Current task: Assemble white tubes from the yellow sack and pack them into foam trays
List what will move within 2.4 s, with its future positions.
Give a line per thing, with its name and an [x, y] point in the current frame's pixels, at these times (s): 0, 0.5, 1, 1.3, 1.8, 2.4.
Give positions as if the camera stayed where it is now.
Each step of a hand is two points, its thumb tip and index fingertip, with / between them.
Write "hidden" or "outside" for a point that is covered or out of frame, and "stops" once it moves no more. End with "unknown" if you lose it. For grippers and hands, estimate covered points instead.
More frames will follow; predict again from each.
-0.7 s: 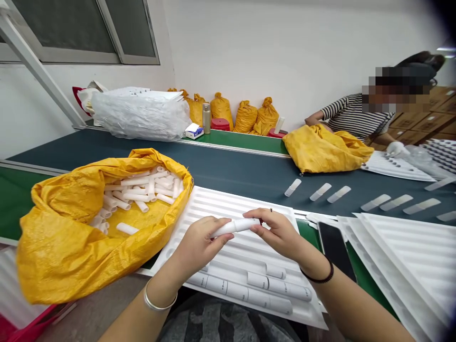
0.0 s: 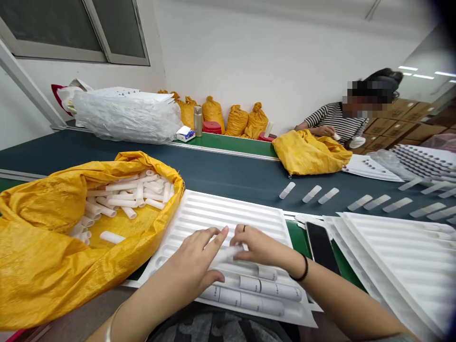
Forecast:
white plastic tube: [112, 237] [112, 237] [112, 237] [124, 237] [215, 236] [215, 243]
white printed sleeve: [267, 273] [267, 273] [267, 273] [263, 272] [251, 240] [237, 236]
right hand: [235, 249]/[232, 239] [259, 191]/[262, 190] [258, 267]/[251, 258] [265, 275]/[254, 268] [252, 244]/[245, 233] [244, 242]/[237, 232]

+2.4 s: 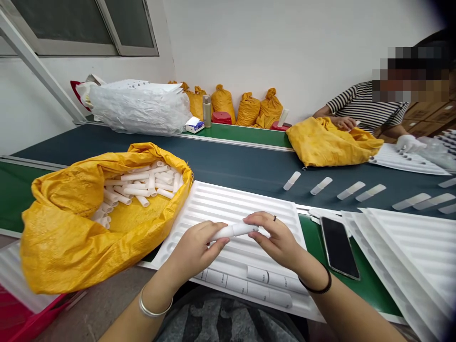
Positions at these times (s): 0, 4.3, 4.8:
white plastic tube: [222, 233] [323, 181] [323, 181]
white plastic tube: hidden [294, 169] [286, 176]
right hand: [252, 233]/[244, 223] [266, 178]/[267, 174] [269, 193]/[272, 188]

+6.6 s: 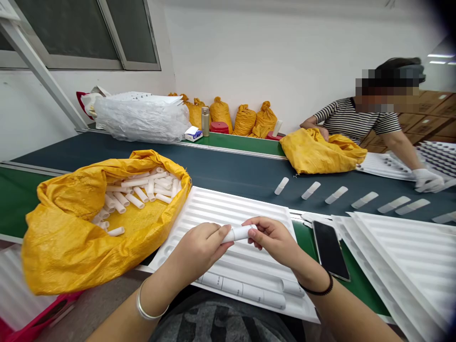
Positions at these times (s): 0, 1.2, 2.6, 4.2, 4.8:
white plastic tube: [228, 236] [270, 185] [300, 187] stops
white plastic tube: hidden [133, 217] [214, 232] [265, 186] [285, 189]
white plastic tube: hidden hidden hidden [150, 208] [197, 199]
white printed sleeve: [293, 288] [293, 288] [243, 226] hidden hidden
white printed sleeve: [195, 259] [195, 259] [195, 259] [195, 259] [213, 226]
left hand: [229, 243]/[232, 228] [141, 214]/[137, 216] [225, 238]/[229, 226] [161, 203]/[150, 206] [196, 212]/[199, 201]
right hand: [248, 229]/[242, 226] [268, 193]/[272, 191] [250, 227]/[243, 217] [256, 200]/[259, 204] [213, 235]/[212, 225]

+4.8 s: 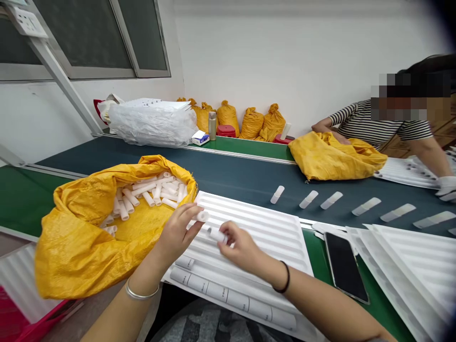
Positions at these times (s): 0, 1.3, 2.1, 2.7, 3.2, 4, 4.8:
white plastic tube: hidden [205, 240] [264, 191] [276, 199] stops
white plastic tube: hidden hidden hidden [187, 221] [130, 235] [130, 241] [254, 190]
white printed sleeve: [217, 235] [231, 235] hidden hidden hidden hidden hidden
white printed sleeve: [185, 261] [185, 261] [185, 261] [182, 261] [204, 224] [210, 240] hidden
left hand: [200, 220]/[203, 209] [205, 242]/[220, 230] unknown
right hand: [217, 244]/[217, 234] [236, 232]/[231, 238] [262, 197]/[265, 197] [186, 267]/[191, 260] [217, 228]/[207, 220] [213, 249]/[207, 239] [254, 199]/[260, 202]

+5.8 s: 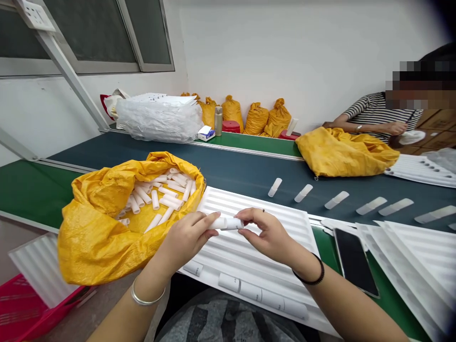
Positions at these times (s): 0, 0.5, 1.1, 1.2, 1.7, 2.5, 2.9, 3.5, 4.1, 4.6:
white plastic tube: [217, 223] [226, 231] [221, 227] [221, 231] [222, 233] [267, 185] stops
white plastic tube: hidden hidden hidden hidden hidden [178, 202] [191, 206] [213, 220] [226, 217] [237, 210]
white printed sleeve: [233, 223] [244, 221] [243, 223] [241, 226] hidden hidden hidden hidden hidden hidden
white printed sleeve: [229, 281] [229, 281] [229, 281] [229, 281] [229, 281] [229, 281] [225, 276] [231, 219] [235, 221] hidden
left hand: [214, 230]/[219, 213] [224, 242]/[225, 246] [226, 235]/[228, 222] [227, 236]/[230, 222] [217, 240]/[217, 211] [181, 206]/[183, 198] [197, 215]/[200, 205] [217, 232]/[217, 215] [219, 231]/[224, 215] [199, 217]/[195, 195]
right hand: [242, 230]/[238, 218] [259, 225]/[247, 221] [249, 227]/[244, 217] [248, 229]/[242, 219] [238, 225]/[236, 218] [226, 275]/[233, 271] [229, 284]/[227, 272] [239, 224]/[229, 215] [238, 222]/[233, 217] [239, 215]/[237, 209]

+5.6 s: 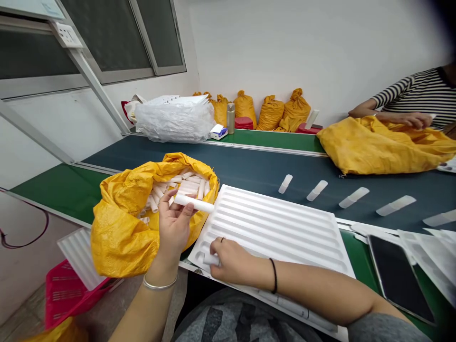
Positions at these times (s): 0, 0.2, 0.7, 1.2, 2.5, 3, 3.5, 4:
white plastic tube: [194, 202] [197, 207] [213, 222] [220, 224] [227, 226] [255, 201] [289, 183] [289, 183]
white plastic tube: hidden hidden hidden hidden hidden hidden [190, 201] [228, 221]
white printed sleeve: [211, 258] [228, 212] [238, 213] [246, 215] [246, 218] hidden hidden hidden
white printed sleeve: [270, 293] [270, 293] [270, 293] [270, 293] [270, 293] [270, 293] [270, 293] [274, 254]
left hand: [192, 204]/[179, 192] [194, 208]/[185, 199] [222, 226]/[223, 217] [227, 227]/[229, 219] [232, 231]/[236, 217] [209, 210]/[211, 197] [185, 205]/[188, 201] [225, 226]/[227, 215]
right hand: [212, 263]/[212, 253] [225, 220]/[224, 211] [244, 215]/[237, 206] [252, 217]/[244, 208] [251, 218]/[244, 212] [255, 207]/[253, 201] [278, 204]/[284, 210] [274, 264]/[266, 251]

